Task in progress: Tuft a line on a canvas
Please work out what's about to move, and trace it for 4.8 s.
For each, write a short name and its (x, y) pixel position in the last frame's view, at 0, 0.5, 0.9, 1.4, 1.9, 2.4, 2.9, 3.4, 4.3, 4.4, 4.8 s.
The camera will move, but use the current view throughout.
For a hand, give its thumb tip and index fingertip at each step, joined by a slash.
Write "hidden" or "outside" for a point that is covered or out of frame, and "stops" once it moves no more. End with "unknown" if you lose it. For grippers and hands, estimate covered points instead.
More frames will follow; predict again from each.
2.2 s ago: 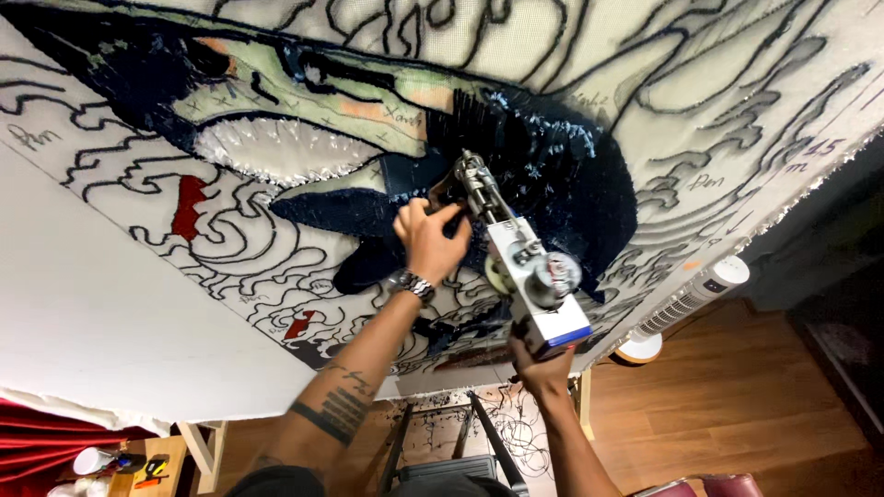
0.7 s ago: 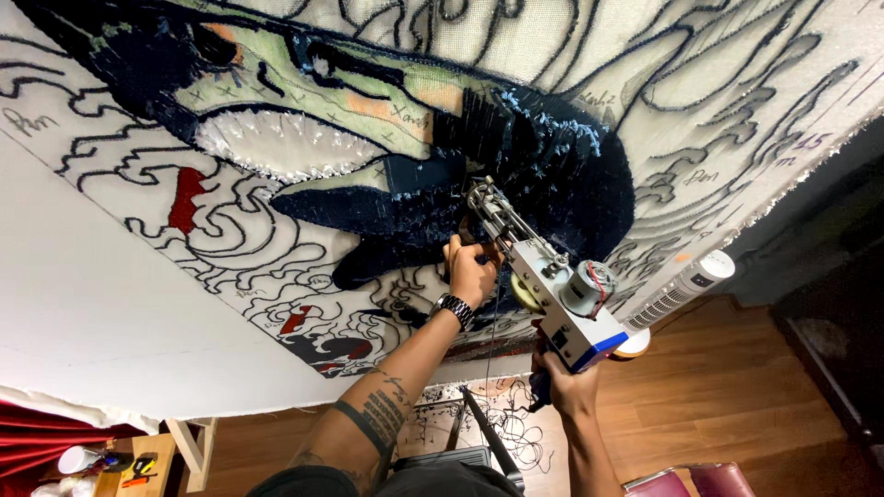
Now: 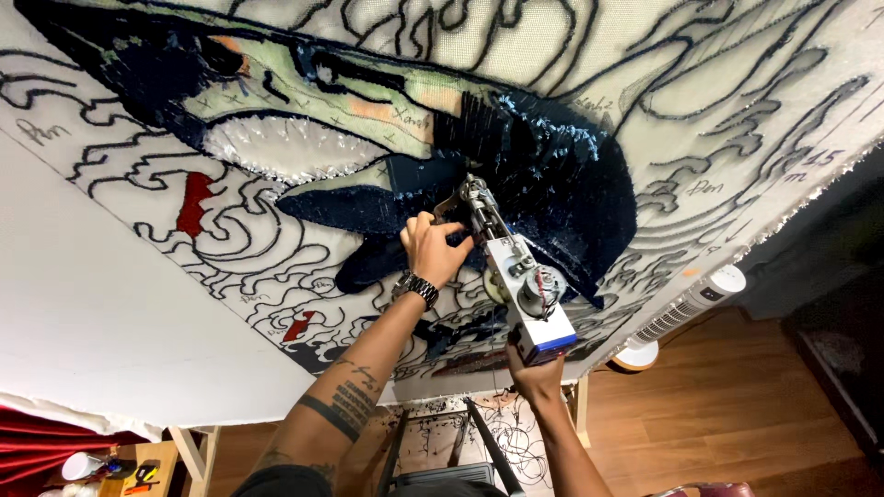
tufting gun: (518, 276) (515, 269) (515, 262) (547, 281) (578, 328) (560, 308) (558, 300) (506, 274) (512, 270) (513, 268) (534, 275)
left hand: (472, 240)/(461, 230) (467, 231)/(459, 213) (469, 220)/(458, 203) (506, 261)/(493, 240) (523, 270)/(518, 278) (512, 274)/(508, 278) (511, 269)/(507, 272) (471, 248)/(466, 232) (473, 235)/(460, 209) (472, 236)/(461, 207) (486, 246)/(472, 219)
right hand: (504, 350)/(512, 346) (502, 345)/(515, 339) (500, 347)/(520, 326) (522, 352)/(530, 347) (563, 405)/(565, 378) (555, 379)/(561, 367) (546, 370)/(560, 356) (501, 344)/(517, 353) (496, 345)/(513, 332) (498, 346)/(508, 330) (507, 345)/(514, 338)

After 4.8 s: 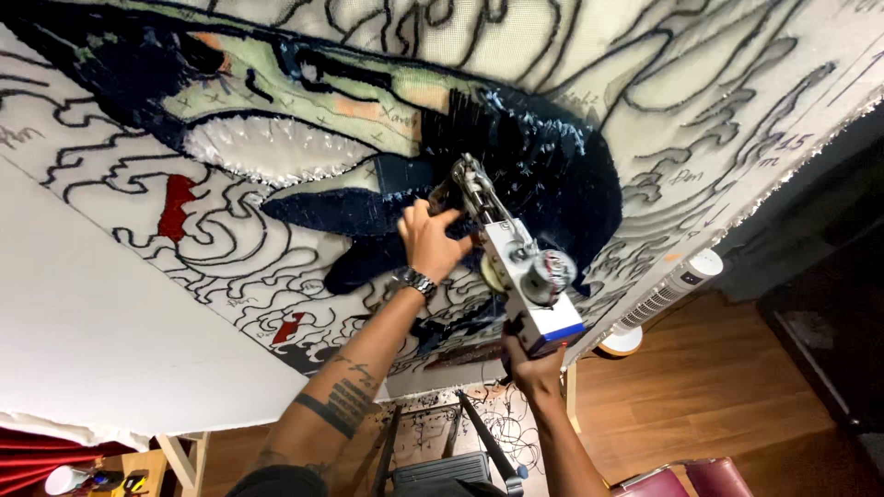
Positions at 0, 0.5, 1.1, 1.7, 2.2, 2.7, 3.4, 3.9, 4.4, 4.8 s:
tufting gun: (522, 266) (566, 315) (547, 292) (543, 293) (530, 281) (508, 266) (503, 259) (522, 266) (558, 307) (564, 313)
left hand: (474, 240)/(458, 213) (509, 258)/(509, 261) (497, 260)/(496, 261) (494, 262)/(492, 260) (492, 257)/(486, 246) (458, 233)/(449, 220) (464, 221)/(445, 200) (473, 243)/(463, 218) (526, 259)/(504, 258) (513, 258)/(507, 264)
right hand: (498, 337)/(505, 330) (550, 385)/(556, 366) (545, 366)/(559, 351) (535, 368)/(535, 351) (521, 353)/(526, 339) (482, 338)/(492, 340) (486, 332)/(493, 329) (500, 339)/(503, 332) (537, 382)/(534, 372) (540, 389)/(541, 369)

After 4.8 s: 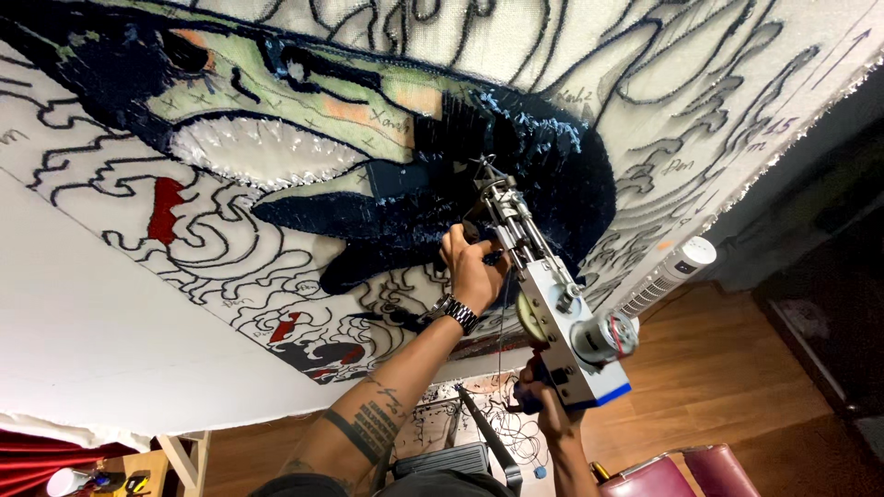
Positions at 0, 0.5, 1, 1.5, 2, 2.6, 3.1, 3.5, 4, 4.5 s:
tufting gun: (557, 304) (551, 301) (538, 292) (552, 302) (557, 309) (530, 297) (520, 291) (499, 275) (491, 266) (495, 262)
left hand: (506, 251)/(499, 257) (501, 264)/(502, 264) (493, 267)/(488, 264) (483, 269)/(479, 277) (453, 261)/(462, 229) (488, 259)/(485, 260) (472, 234)/(475, 240) (456, 245)/(450, 246) (428, 219)/(416, 214) (425, 212)/(411, 212)
right hand: (534, 380)/(535, 361) (545, 380)/(546, 358) (536, 366)/(542, 351) (547, 381)/(558, 346) (548, 392)/(543, 352) (522, 376)/(526, 366) (513, 367)/(520, 351) (516, 359)/(531, 357) (484, 330)/(505, 331) (478, 336)/(487, 329)

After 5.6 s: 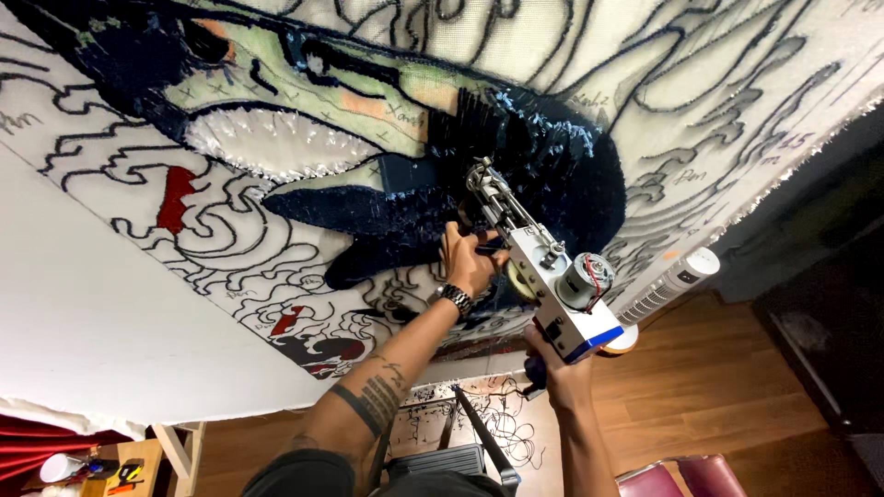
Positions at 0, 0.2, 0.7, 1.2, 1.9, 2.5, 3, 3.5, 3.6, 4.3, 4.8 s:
tufting gun: (546, 275) (565, 295) (560, 296) (551, 281) (514, 261) (513, 253) (556, 292) (558, 302) (553, 297) (534, 273) (507, 264)
left hand: (508, 250)/(497, 237) (510, 248)/(509, 259) (509, 266)/(506, 267) (500, 259)/(498, 262) (462, 232)/(455, 220) (470, 234)/(452, 212) (502, 249)/(502, 252) (507, 264)/(504, 266) (504, 262)/(502, 262) (490, 249)/(492, 249) (459, 227)/(445, 213)
right hand: (526, 332)/(539, 338) (542, 356)/(547, 352) (552, 365)/(557, 347) (541, 347)/(551, 334) (492, 333)/(508, 328) (496, 326)/(507, 327) (543, 367)/(558, 347) (544, 371)/(551, 365) (542, 366)/(547, 354) (521, 349)/(522, 349) (478, 333)/(483, 326)

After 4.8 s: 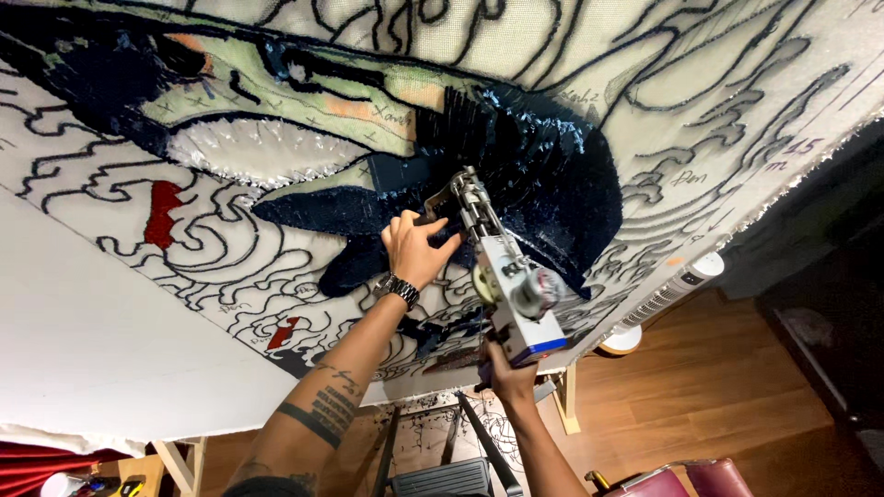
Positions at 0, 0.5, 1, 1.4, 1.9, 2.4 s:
tufting gun: (510, 275) (505, 270) (520, 270) (559, 297) (575, 323) (590, 366)
left hand: (459, 237)/(445, 223) (464, 241)/(445, 216) (478, 246)/(454, 218) (503, 252)/(500, 254) (513, 275)/(507, 274) (525, 305)/(520, 303)
right hand: (482, 347)/(487, 340) (481, 351)/(492, 348) (497, 351)/(505, 344) (543, 372)/(543, 349) (563, 409)/(558, 378) (569, 445)/(564, 420)

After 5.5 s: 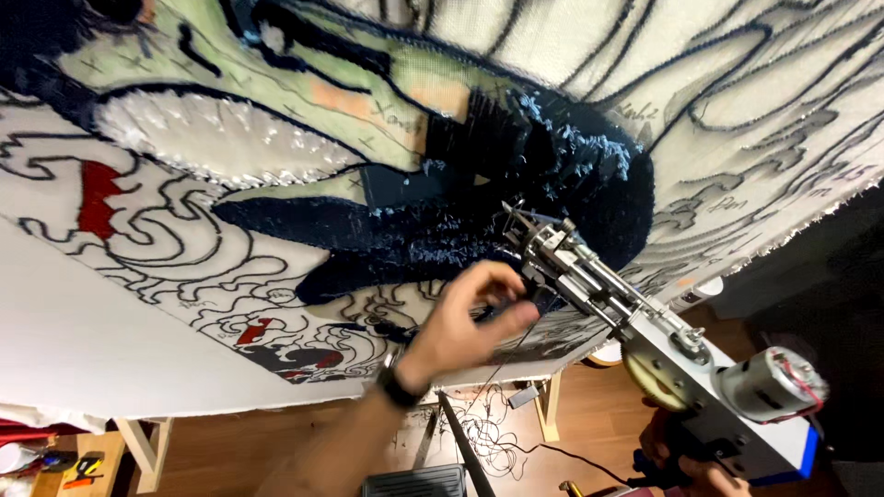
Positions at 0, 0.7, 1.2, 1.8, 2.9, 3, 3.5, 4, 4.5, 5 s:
tufting gun: hidden (632, 306) (631, 339) (595, 399) (611, 353) (610, 345) (603, 327) (532, 313) (554, 305) (538, 303)
left hand: (510, 357)/(543, 323) (538, 277)/(528, 270) (521, 290)/(516, 292) (495, 336)/(491, 332) (518, 318)/(511, 294) (519, 315)/(510, 290) (517, 305)/(508, 283) (486, 273)/(475, 257) (457, 262)/(440, 249) (442, 238)/(429, 241)

